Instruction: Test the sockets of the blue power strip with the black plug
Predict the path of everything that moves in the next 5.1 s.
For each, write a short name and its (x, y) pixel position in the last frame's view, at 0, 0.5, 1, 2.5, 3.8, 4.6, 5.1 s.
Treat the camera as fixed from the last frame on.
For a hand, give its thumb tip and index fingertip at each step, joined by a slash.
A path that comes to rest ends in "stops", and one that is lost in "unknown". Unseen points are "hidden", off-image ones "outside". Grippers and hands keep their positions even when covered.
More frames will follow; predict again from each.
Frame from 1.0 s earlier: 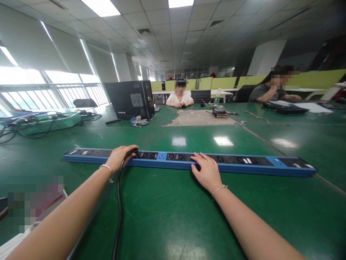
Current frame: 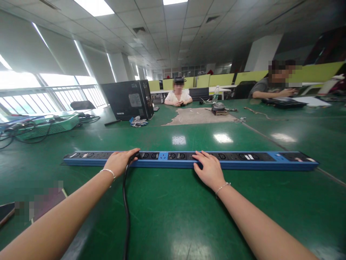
black plug with power cord: (134, 155) (134, 155) (134, 156) (134, 156) (161, 154) (162, 156) (163, 156)
left hand: (136, 157)/(139, 149) (138, 161)/(139, 149) (138, 157)/(140, 150) (138, 157)/(139, 151) (163, 155)/(165, 151) (165, 158)/(166, 152) (168, 163)/(166, 150)

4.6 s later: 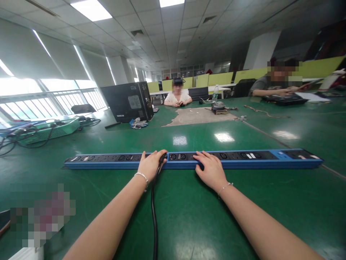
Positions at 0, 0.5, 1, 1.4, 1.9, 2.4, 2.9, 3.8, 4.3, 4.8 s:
black plug with power cord: (163, 157) (164, 157) (163, 159) (162, 157) (163, 156) (163, 157) (195, 152) (197, 152) (198, 153) (194, 155)
left hand: (166, 159)/(167, 152) (169, 163)/(167, 150) (161, 162)/(163, 152) (161, 162)/(161, 152) (161, 162)/(162, 152) (162, 161)/(162, 152) (170, 166)/(163, 151) stops
right hand: (199, 165)/(193, 158) (199, 165)/(194, 156) (159, 159)/(159, 154) (160, 155)/(161, 156) (160, 155)/(165, 155) (161, 154)/(164, 155) (192, 148)/(190, 148) (192, 150)/(191, 151) (192, 150)/(193, 151) (191, 153)/(193, 153)

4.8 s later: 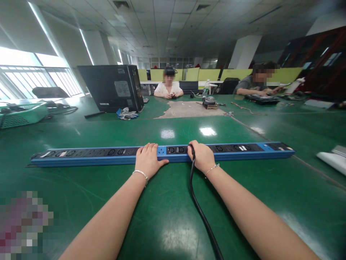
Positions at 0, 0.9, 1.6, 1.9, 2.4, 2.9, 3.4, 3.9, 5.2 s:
black plug with power cord: (191, 148) (191, 148) (193, 149) (193, 148) (221, 135) (236, 144) (235, 148) stops
left hand: (167, 160)/(159, 145) (167, 160)/(158, 145) (169, 157)/(165, 146) stops
right hand: (189, 147)/(190, 146) (188, 147)/(190, 146) (189, 147)/(188, 145) (190, 147)/(188, 145) (221, 132)/(220, 130) (232, 142)/(230, 142) (229, 147)/(226, 144) stops

